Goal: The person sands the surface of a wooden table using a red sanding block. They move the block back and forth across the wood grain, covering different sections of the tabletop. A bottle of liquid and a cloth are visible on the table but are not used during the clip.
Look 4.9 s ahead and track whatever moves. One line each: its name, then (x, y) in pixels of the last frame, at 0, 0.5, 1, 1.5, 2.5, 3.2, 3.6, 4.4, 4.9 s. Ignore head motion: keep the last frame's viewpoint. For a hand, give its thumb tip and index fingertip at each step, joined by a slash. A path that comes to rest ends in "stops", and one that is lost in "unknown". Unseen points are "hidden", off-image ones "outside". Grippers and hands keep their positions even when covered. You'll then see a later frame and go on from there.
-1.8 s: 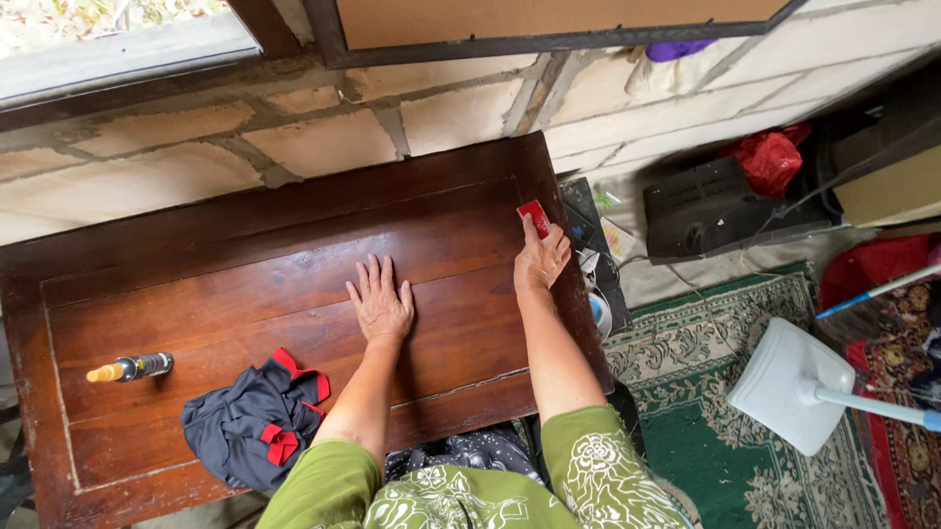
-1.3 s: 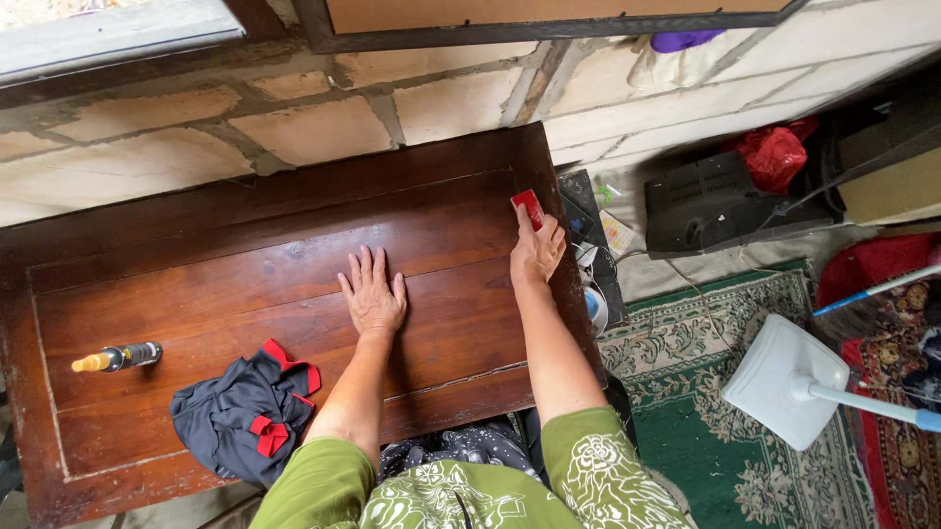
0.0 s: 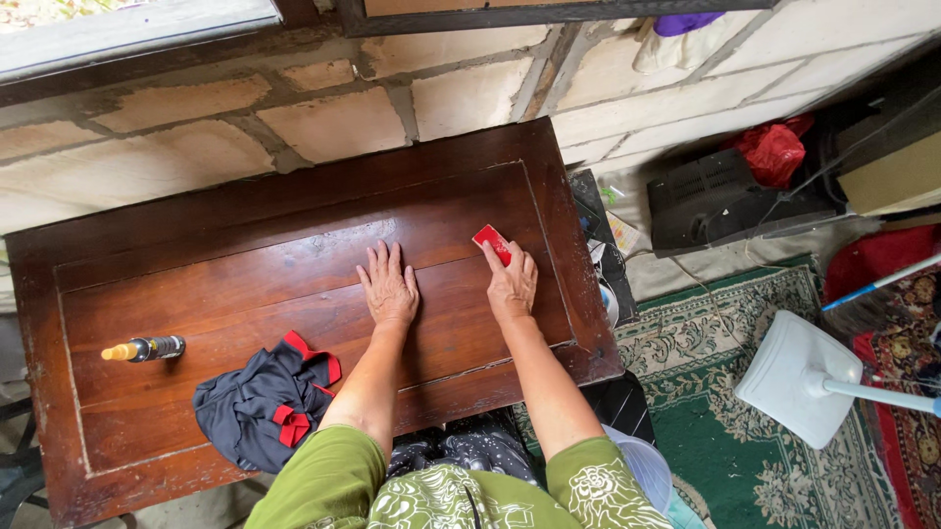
red sanding block: (493, 245) (522, 191) (410, 186) (433, 215) (525, 245) (536, 247) (542, 213) (555, 239) (569, 271)
left hand: (408, 269)/(393, 242) (396, 269)/(374, 245) (367, 277)/(339, 258) (369, 288)/(340, 268) (380, 295)/(355, 271) (402, 291)/(380, 265) (433, 270)/(411, 242) (445, 281)/(427, 252) (443, 297)/(428, 266)
right hand: (501, 271)/(485, 244) (524, 222)/(517, 189) (433, 208)/(404, 189) (448, 241)/(427, 216) (522, 269)/(519, 242) (535, 276)/(533, 243) (539, 243)/(537, 209) (552, 270)/(551, 234) (562, 302)/(563, 268)

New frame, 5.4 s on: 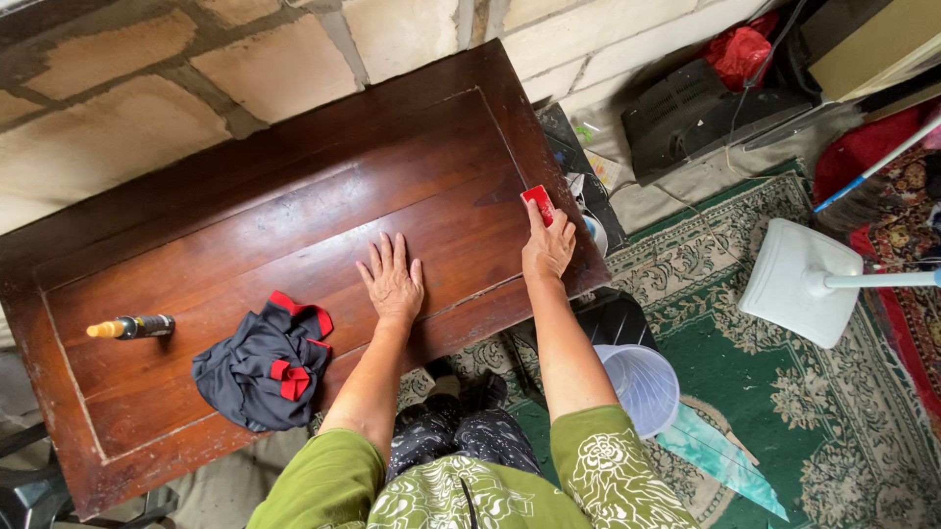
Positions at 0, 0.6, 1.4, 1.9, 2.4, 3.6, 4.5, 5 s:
red sanding block: (540, 206) (505, 252) (522, 246) (490, 257) (481, 265) (554, 253) (552, 213) (479, 181)
left hand: (417, 262)/(397, 235) (422, 294)/(398, 269) (415, 307)/(389, 285) unknown
right hand: (538, 236)/(532, 202) (522, 278)/(499, 256) (537, 265)/(518, 250) (509, 273)/(488, 262) (498, 282)/(475, 267) (556, 282)/(549, 248) (557, 245)/(547, 209) (498, 207)/(472, 184)

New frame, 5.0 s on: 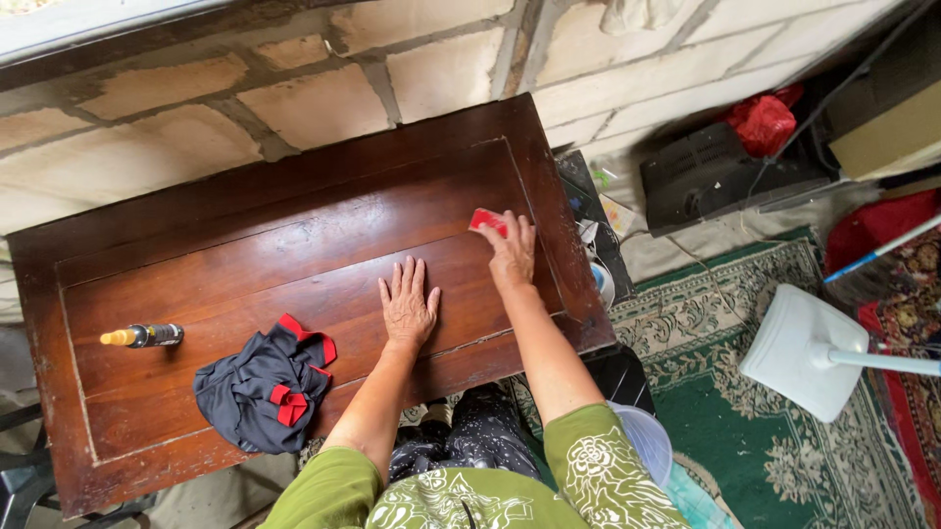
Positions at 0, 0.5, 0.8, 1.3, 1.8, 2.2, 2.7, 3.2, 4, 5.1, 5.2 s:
red sanding block: (490, 223) (461, 228) (413, 246) (412, 243) (495, 228) (531, 198) (529, 155) (533, 187) (529, 206) (410, 242) (409, 240)
left hand: (437, 290)/(419, 260) (395, 293)/(367, 267) (379, 302)/(347, 277) (369, 306)/(340, 281) (386, 294)/(359, 268) (419, 262)/(394, 235) (431, 247)/(408, 219) (425, 242)/(401, 214) (423, 254)/(399, 226) (357, 307)/(324, 285) (350, 307)/(317, 286)
right hand: (505, 249)/(482, 226) (475, 246)/(457, 231) (432, 257)/(408, 253) (429, 256)/(406, 246) (506, 251)/(491, 228) (530, 225)/(525, 195) (534, 185)/(522, 152) (531, 216)/(526, 184) (525, 233)/(522, 202) (431, 260)/(404, 245) (429, 264)/(402, 247)

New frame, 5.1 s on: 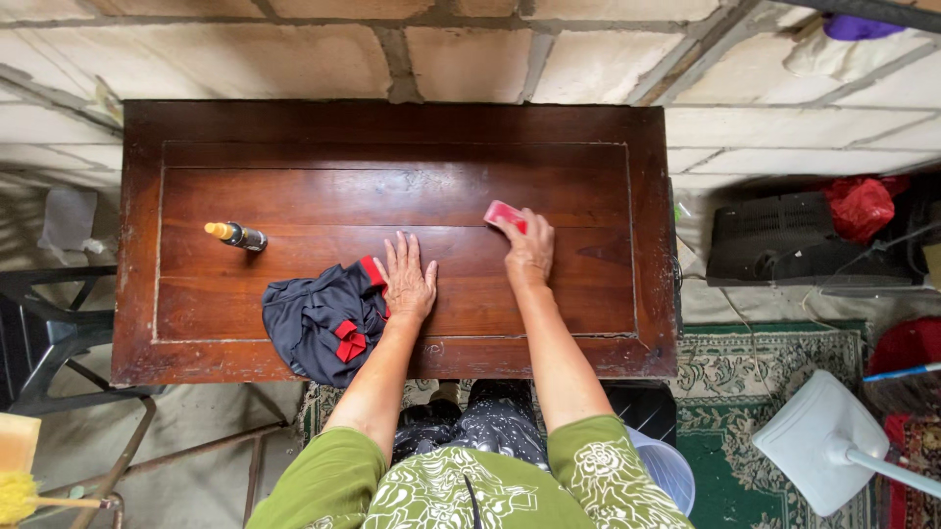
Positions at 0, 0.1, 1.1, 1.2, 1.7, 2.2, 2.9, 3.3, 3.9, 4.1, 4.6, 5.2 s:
red sanding block: (506, 217) (504, 216) (502, 215) (532, 207) (471, 179) (443, 152) (452, 192) (539, 209) (557, 228) (567, 230) (640, 218) (644, 224)
left hand: (435, 264)/(410, 234) (428, 263)/(404, 233) (431, 252)/(403, 225) (435, 249)/(408, 221) (429, 235)/(402, 209) (415, 232)/(385, 208) (417, 235)/(393, 208) (430, 240)/(408, 209) (450, 249)/(437, 217) (484, 253)/(474, 219) (519, 253)/(510, 219) (520, 253)/(511, 219)
right hand: (520, 242)/(500, 219) (516, 245)/(496, 220) (518, 241)/(495, 216) (541, 237)/(525, 207) (492, 204)/(468, 181) (464, 179)/(438, 155) (469, 223)/(448, 193) (531, 246)/(530, 210) (551, 265)/(557, 228) (562, 266)/(564, 230) (625, 251)/(637, 215) (631, 253)/(639, 222)

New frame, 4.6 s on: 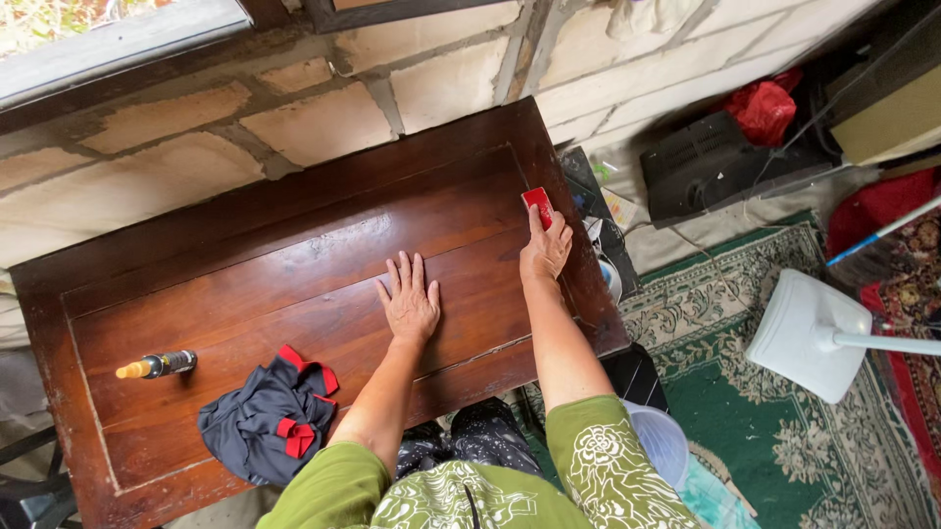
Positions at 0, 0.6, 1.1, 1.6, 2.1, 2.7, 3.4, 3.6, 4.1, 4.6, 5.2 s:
red sanding block: (538, 207) (544, 211) (528, 163) (546, 205) (583, 281) (557, 307) (545, 294) (505, 307) (493, 305) (516, 293) (492, 313)
right hand: (538, 242)/(534, 206) (544, 242)/(538, 211) (533, 197)/(524, 165) (548, 239)/(543, 206) (573, 313)/(577, 279) (567, 339)/(553, 312) (562, 312)/(549, 300) (523, 317)/(510, 311) (502, 315)/(497, 311) (524, 308)/(518, 299) (498, 328)/(492, 319)

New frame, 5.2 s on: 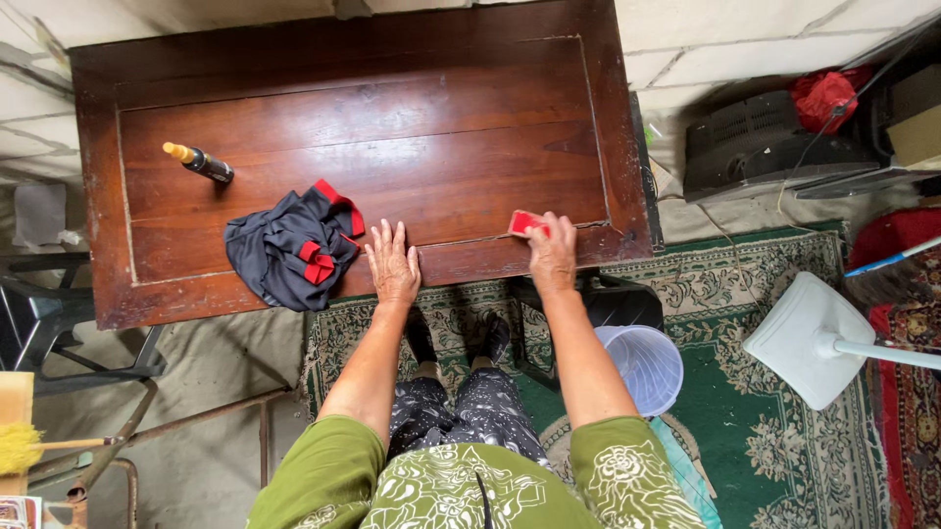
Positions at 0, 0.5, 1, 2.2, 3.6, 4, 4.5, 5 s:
red sanding block: (529, 225) (482, 241) (464, 242) (564, 135) (445, 139) (410, 156) stops
dark gray cloth with red trim: (294, 247) (294, 247) (294, 247) (294, 247) (294, 247) (294, 247) (287, 256) (346, 236)
left hand: (413, 247)/(400, 221) (393, 254)/(385, 228) (401, 251)/(393, 223) (435, 207)/(422, 177) (390, 222)/(369, 193) (364, 225)/(344, 194) (299, 259)/(254, 245) (331, 236)/(318, 222)
right hand: (531, 241)/(528, 231) (497, 255)/(486, 247) (477, 256)/(464, 248) (558, 155)/(558, 139) (458, 161)/(441, 143) (415, 184)/(407, 158) (329, 252)/(328, 215) (374, 246)/(371, 224)

